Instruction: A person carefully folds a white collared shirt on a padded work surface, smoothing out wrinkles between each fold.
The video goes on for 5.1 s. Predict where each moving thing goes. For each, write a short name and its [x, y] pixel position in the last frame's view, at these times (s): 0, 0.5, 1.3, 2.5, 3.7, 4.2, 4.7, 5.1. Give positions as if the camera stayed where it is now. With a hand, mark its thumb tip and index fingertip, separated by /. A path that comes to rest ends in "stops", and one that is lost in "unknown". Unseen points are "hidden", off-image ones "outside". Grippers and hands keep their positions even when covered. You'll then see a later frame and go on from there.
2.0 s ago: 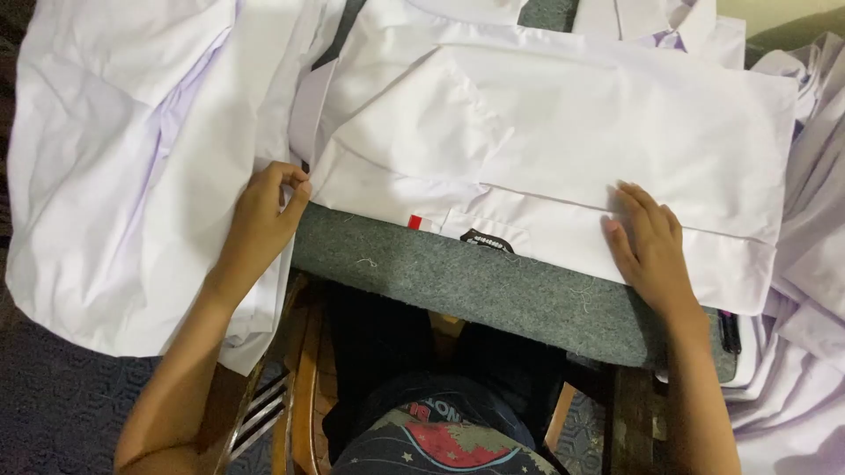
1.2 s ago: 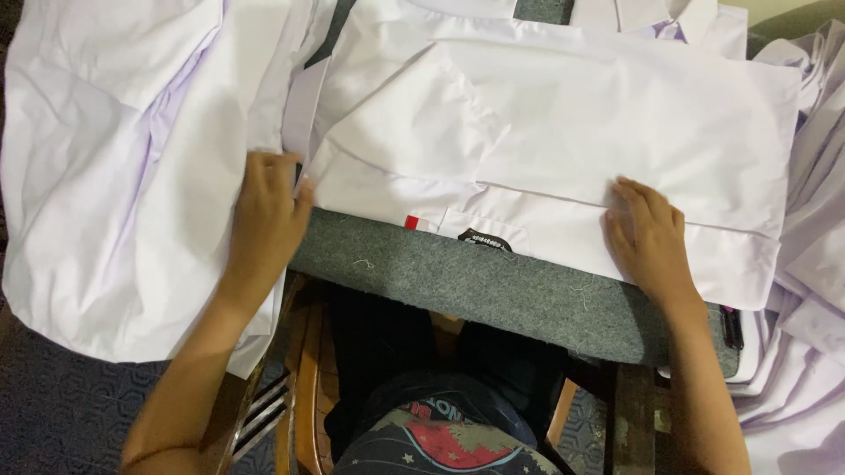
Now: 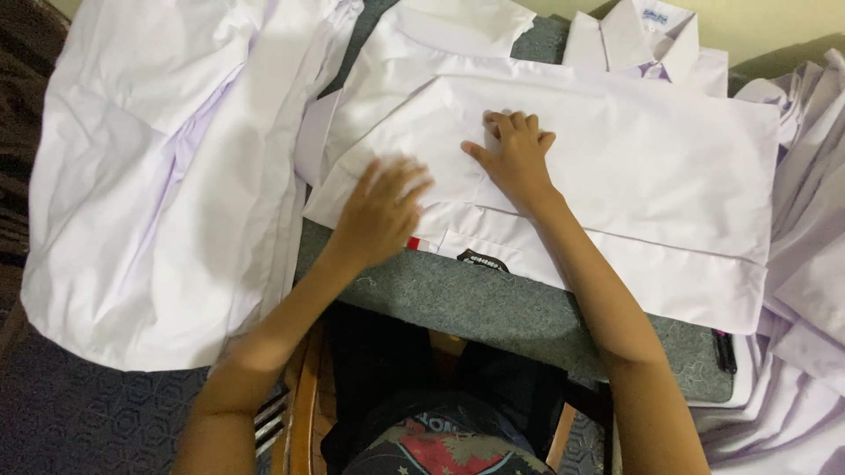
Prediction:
left hand: [419, 205]/[434, 179] [360, 157]/[387, 167] [377, 188]/[376, 166] [404, 193]/[407, 154] [403, 191]/[395, 145] stops
right hand: [467, 147]/[487, 123] [447, 197]/[440, 171] [458, 238]/[444, 239] [413, 216]/[419, 174] [601, 229]/[597, 191] [660, 225]/[661, 188] [524, 239]/[518, 205] [616, 246]/[613, 214]

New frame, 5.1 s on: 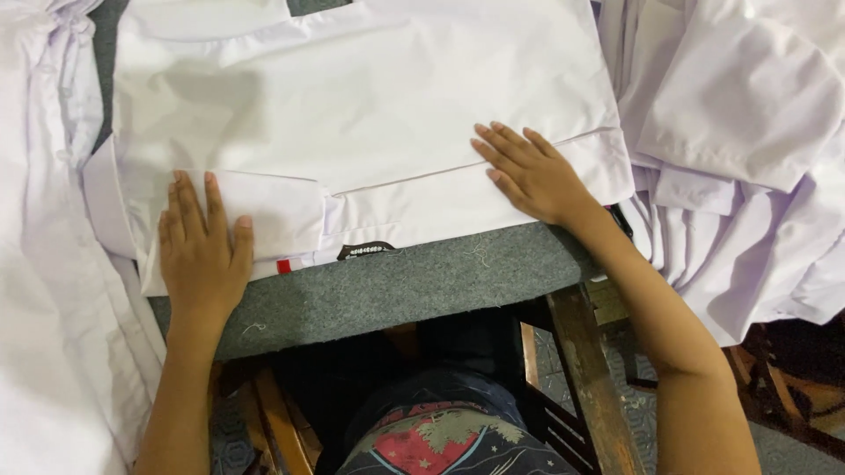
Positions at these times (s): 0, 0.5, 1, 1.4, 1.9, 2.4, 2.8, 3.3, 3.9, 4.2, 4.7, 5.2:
left hand: [245, 221]/[209, 175] [245, 222]/[209, 175] [243, 222]/[208, 175] [265, 213]/[224, 173] [353, 130]/[340, 87] [332, 123]/[305, 84] [271, 80]/[238, 52] [242, 96]/[233, 65] [255, 101]/[221, 58] [257, 98]/[222, 57] [253, 90]/[222, 57] [254, 90]/[223, 59]
right hand: [486, 174]/[472, 143] [541, 160]/[537, 115] [564, 144]/[571, 98] [549, 154]/[553, 110] [360, 128]/[358, 91] [369, 128]/[363, 90] [376, 128]/[363, 87] [371, 131]/[355, 92] [319, 111]/[313, 66] [366, 73]/[353, 44] [438, 40]/[425, 14] [491, 24]/outside

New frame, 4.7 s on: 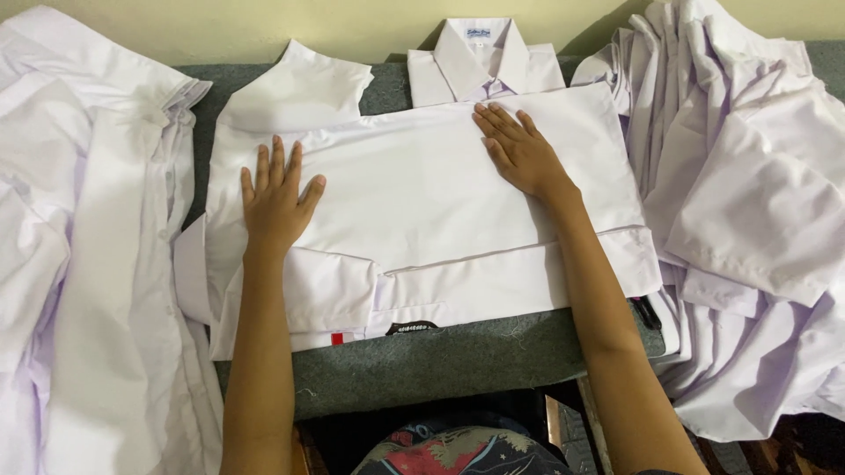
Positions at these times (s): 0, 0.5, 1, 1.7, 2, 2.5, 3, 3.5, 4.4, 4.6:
right hand: [485, 140]/[473, 116] [533, 129]/[530, 104] [566, 120]/[566, 97] [576, 113]/[572, 114] [560, 97]/[555, 93] [570, 95]/[572, 92] [548, 99]/[557, 82] [470, 120]/[504, 111] [545, 91]/[565, 97] [564, 96]/[587, 109]

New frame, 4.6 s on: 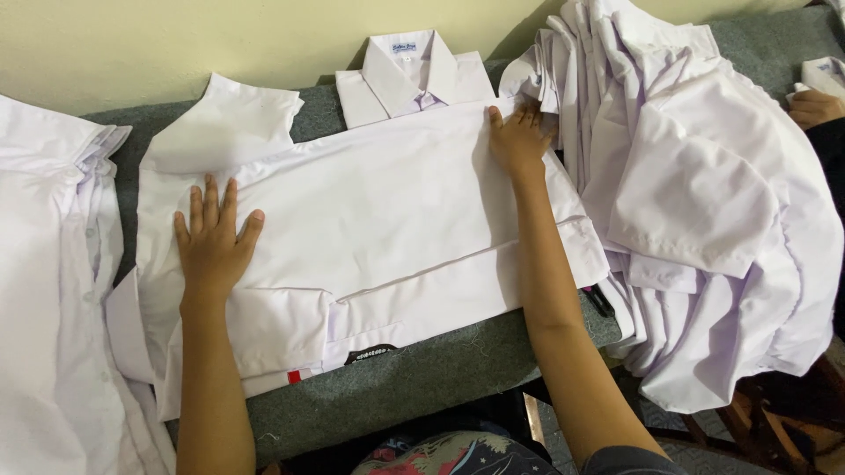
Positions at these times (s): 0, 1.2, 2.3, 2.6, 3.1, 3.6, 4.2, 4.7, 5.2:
white collared short-sleeved shirt: [362, 239] [360, 239] [360, 237] [360, 236] [367, 242] [367, 242] [367, 242] [370, 259] [389, 277]
left hand: [261, 210]/[233, 182] [257, 213]/[232, 181] [257, 213]/[231, 181] [257, 213]/[232, 180] [250, 206]/[228, 175] [294, 369]/[283, 322] [221, 407]/[240, 360] [174, 434]/[226, 379] [226, 444]/[253, 399]
right hand: [495, 100]/[522, 109] [508, 109]/[507, 91] [519, 91]/[524, 82] [528, 105]/[527, 86] [434, 142]/[452, 107] [501, 301]/[471, 270] [581, 291]/[549, 260] [598, 298]/[576, 287] [585, 329]/[553, 312]

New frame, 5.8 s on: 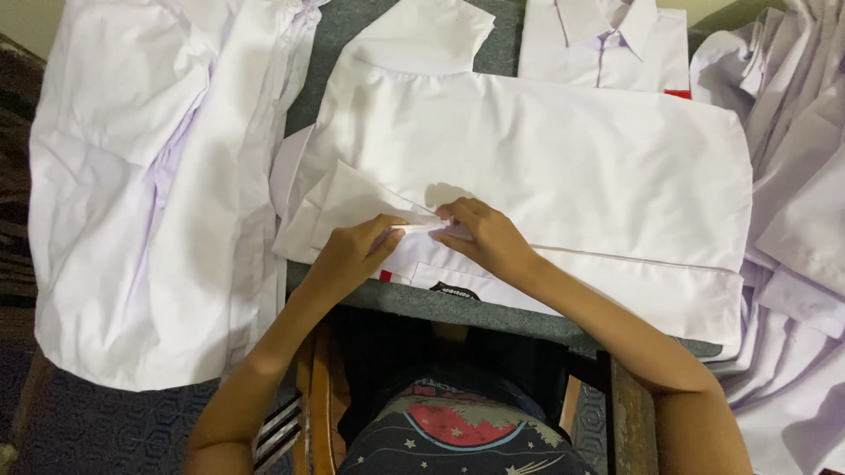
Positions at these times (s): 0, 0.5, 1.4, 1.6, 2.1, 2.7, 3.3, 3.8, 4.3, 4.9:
white collared short-sleeved shirt: [515, 187] [515, 186] [510, 181] [510, 181] [508, 183] [507, 184] [507, 184] [506, 191] [505, 187] [500, 217]
left hand: [400, 235]/[404, 227] [403, 244]/[399, 239] [414, 269]/[413, 261] [415, 270]/[415, 260] [403, 225]/[406, 184] [378, 240]/[390, 207] [377, 175]/[383, 141] [359, 60]/[338, 33] [343, 46]/[330, 50] [320, 151]/[325, 137]
right hand: [436, 238]/[439, 221] [439, 227]/[440, 224] [432, 233]/[433, 220] [444, 222]/[437, 214] [434, 230]/[436, 215] [521, 231]/[498, 214] [640, 200]/[633, 168] [679, 127]/[695, 100] [730, 144]/[726, 141] [702, 217]/[681, 197]

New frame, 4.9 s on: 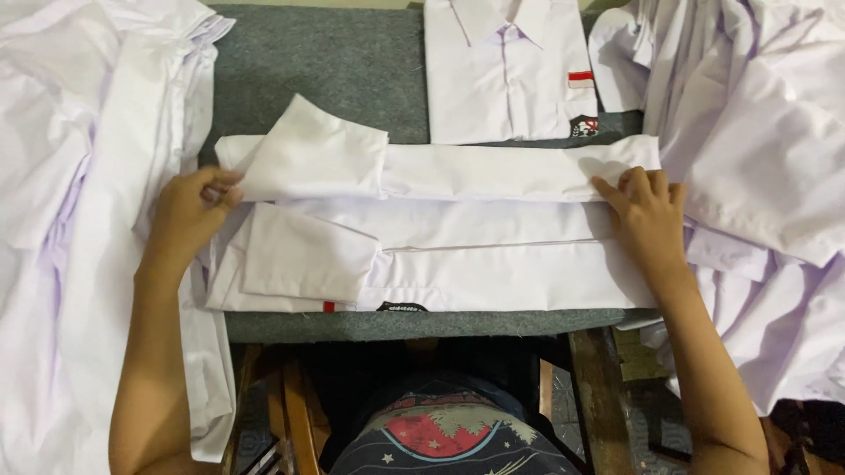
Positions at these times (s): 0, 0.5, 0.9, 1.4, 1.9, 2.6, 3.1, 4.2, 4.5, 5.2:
left hand: [236, 195]/[241, 180] [439, 187]/[444, 143] [435, 182]/[427, 141] [436, 181]/[427, 140] [436, 182]/[429, 140] [301, 136]/[283, 109] [271, 265]/[298, 259] [228, 126]/[218, 159] [229, 133]/[222, 131] [243, 129]/[241, 144]
right hand: [623, 192]/[600, 177] [446, 195]/[438, 163] [478, 189]/[475, 156] [568, 180]/[581, 149] [596, 175]/[619, 147] [459, 197]/[447, 185] [407, 186]/[379, 177] [335, 221]/[314, 200] [334, 215]/[316, 195] [380, 137]/[407, 143]

